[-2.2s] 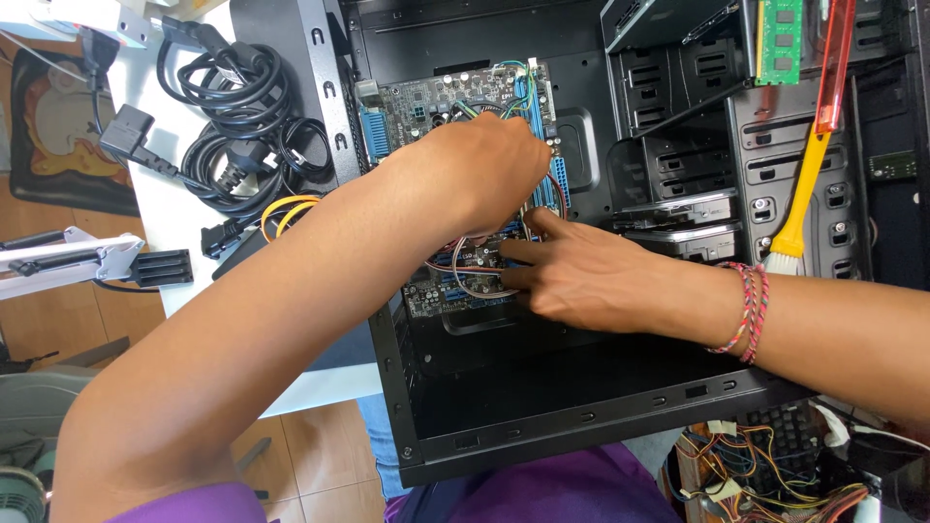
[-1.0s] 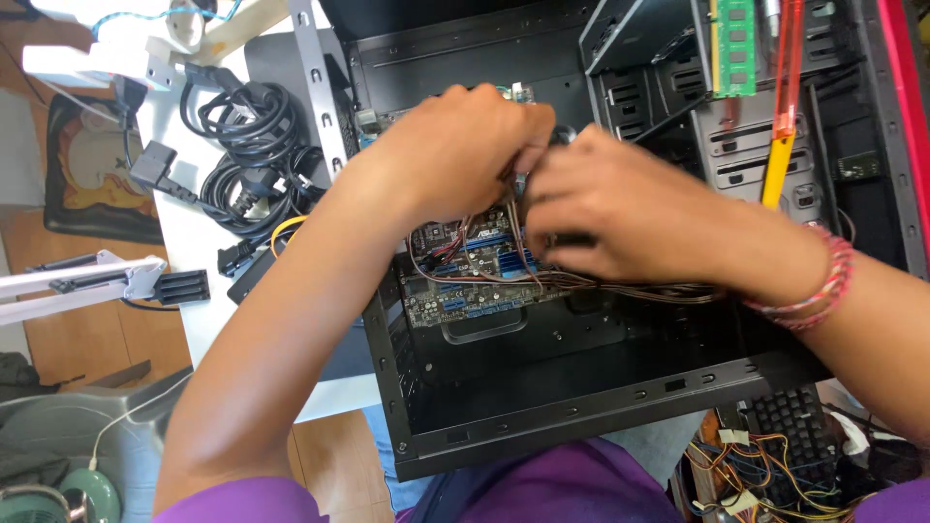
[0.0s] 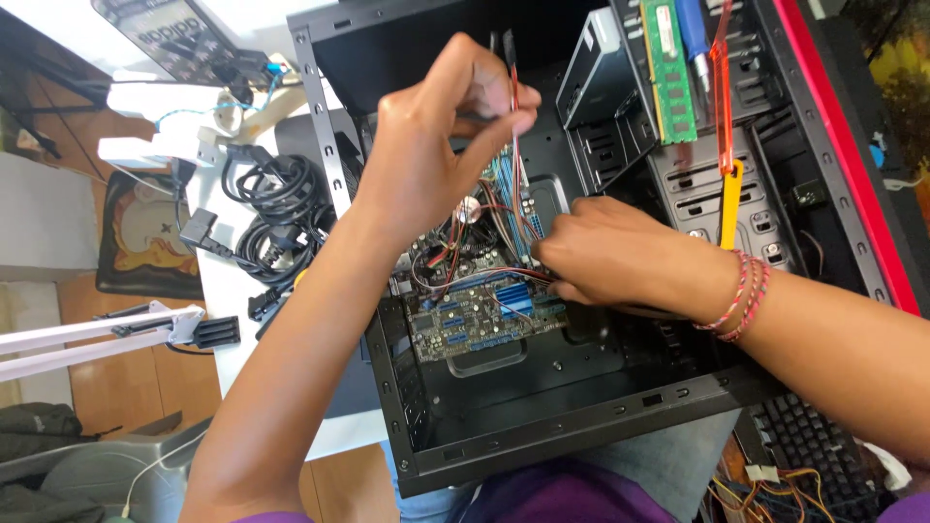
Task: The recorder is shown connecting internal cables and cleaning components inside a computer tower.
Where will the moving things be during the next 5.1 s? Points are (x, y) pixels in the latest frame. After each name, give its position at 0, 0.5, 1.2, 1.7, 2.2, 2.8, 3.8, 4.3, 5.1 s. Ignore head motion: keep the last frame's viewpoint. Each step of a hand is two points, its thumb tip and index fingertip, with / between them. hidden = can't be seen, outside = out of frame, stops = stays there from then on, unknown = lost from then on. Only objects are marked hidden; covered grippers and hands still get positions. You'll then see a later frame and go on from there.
left hand: (527, 111)/(494, 98) (531, 180)/(503, 155) (525, 179)/(519, 157) (522, 181)/(515, 160) (523, 180)/(513, 163) (535, 178)/(518, 125) (539, 170)/(529, 134) (539, 167)/(537, 146) (516, 122)/(503, 105)
right hand: (561, 297)/(576, 266) (576, 202)/(594, 173) (603, 86)/(578, 125) (575, 173)/(582, 151) (600, 105)/(596, 101) (562, 180)/(560, 151) (581, 159)/(578, 126) (584, 148)/(581, 92) (593, 128)/(592, 101)

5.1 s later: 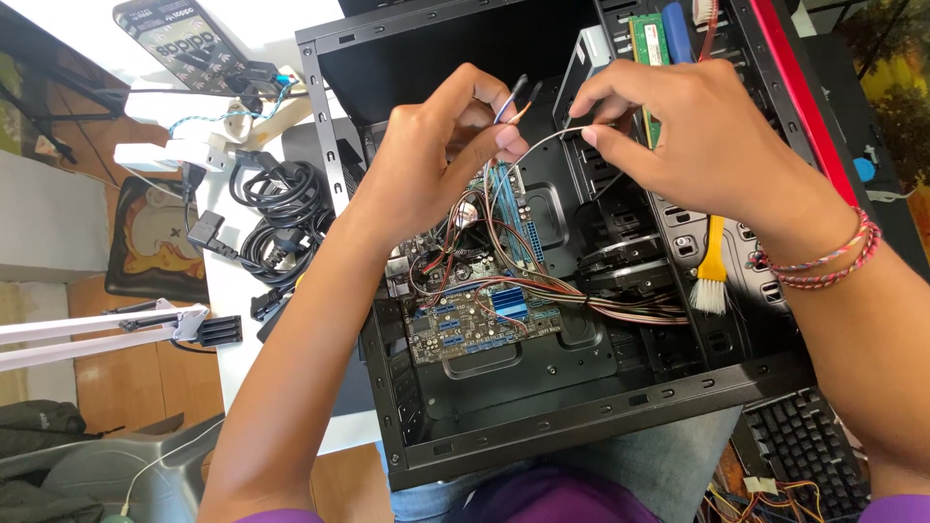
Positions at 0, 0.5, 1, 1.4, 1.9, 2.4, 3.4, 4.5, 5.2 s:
bundle of multicolored front-panel wires: (498, 247) (495, 258) (495, 257) (497, 257) (486, 231) (497, 243) (499, 252) (530, 269) (524, 254)
left hand: (511, 128)/(500, 113) (538, 207)/(537, 196) (537, 187)/(527, 164) (522, 156)/(509, 146) (517, 132)/(500, 139) (514, 121)/(500, 124) (507, 144)/(494, 141) (487, 276)/(481, 272) (478, 293)/(484, 284)
right hand: (586, 134)/(585, 109) (564, 146)/(563, 136) (540, 161)/(512, 83) (533, 169)/(564, 161) (485, 255)/(503, 227) (514, 216)/(498, 190) (537, 210)/(507, 216) (556, 331)/(543, 329) (551, 327)/(555, 326)

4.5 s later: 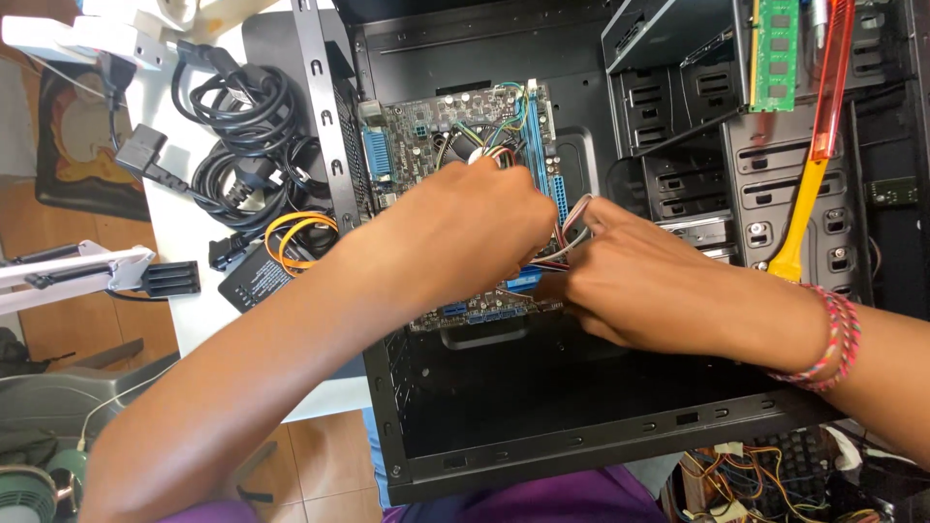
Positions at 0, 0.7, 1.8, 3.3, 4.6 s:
bundle of multicolored front-panel wires: (564, 235) (550, 211) (549, 202) (548, 206) (581, 255)
left hand: (509, 239)/(502, 233) (489, 252)/(496, 241) (482, 252)/(494, 237) (485, 246)/(494, 234) (539, 204)/(540, 185)
right hand: (584, 311)/(570, 307) (574, 302)/(579, 301) (577, 300)/(581, 298) (569, 303)/(571, 301) (604, 175)/(600, 156)

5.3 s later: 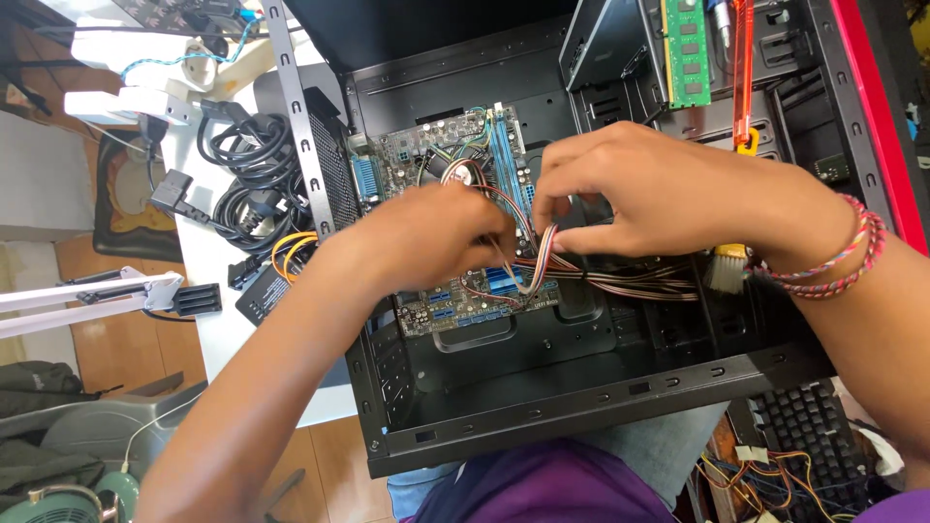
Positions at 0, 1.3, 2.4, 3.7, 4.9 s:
bundle of multicolored front-panel wires: (535, 261) (510, 260) (510, 259) (509, 263) (509, 268)
left hand: (497, 261)/(501, 255) (505, 264)/(497, 261) (480, 292)/(492, 274) (491, 294)/(500, 232) (475, 297)/(493, 244)
right hand: (554, 255)/(550, 229) (552, 306)/(544, 286) (538, 285)/(523, 266) (546, 290)/(544, 272) (553, 297)/(544, 280)

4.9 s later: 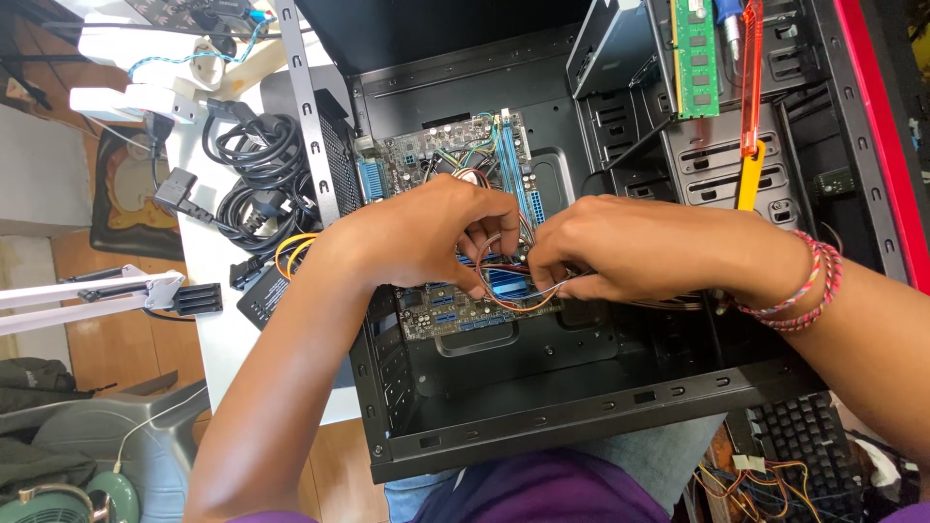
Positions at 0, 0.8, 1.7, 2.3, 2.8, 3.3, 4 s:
bundle of multicolored front-panel wires: (516, 273) (520, 268) (532, 265) (536, 265) (523, 256) stops
left hand: (481, 301)/(501, 249) (483, 277)/(506, 244) (491, 288)/(499, 275) (482, 303)/(486, 282) (492, 301)/(474, 276) (470, 292)/(472, 277) (472, 299)/(472, 282)
right hand: (560, 303)/(552, 286) (559, 302)/(556, 282) (569, 265)/(555, 252) (562, 270)/(564, 255) (576, 329)/(548, 325) (564, 309)/(543, 298) (549, 306)/(538, 289)

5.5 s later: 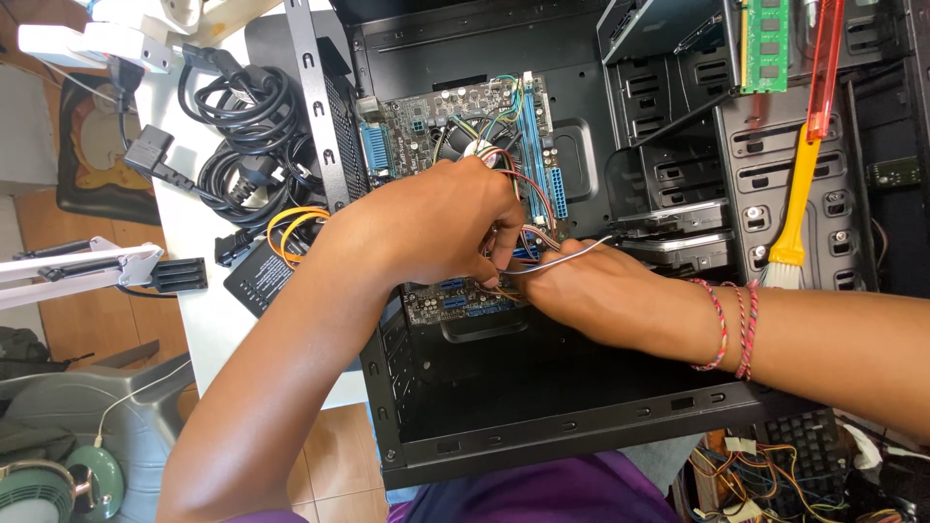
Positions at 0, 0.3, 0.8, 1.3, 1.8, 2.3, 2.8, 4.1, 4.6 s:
right hand: (557, 294)/(529, 276) (552, 291)/(526, 275) (564, 293)/(568, 292) (565, 303)/(572, 301) (559, 295)/(571, 288) (558, 294)/(562, 283) (564, 297)/(557, 291) (556, 361)/(580, 319) (573, 294)/(554, 244)

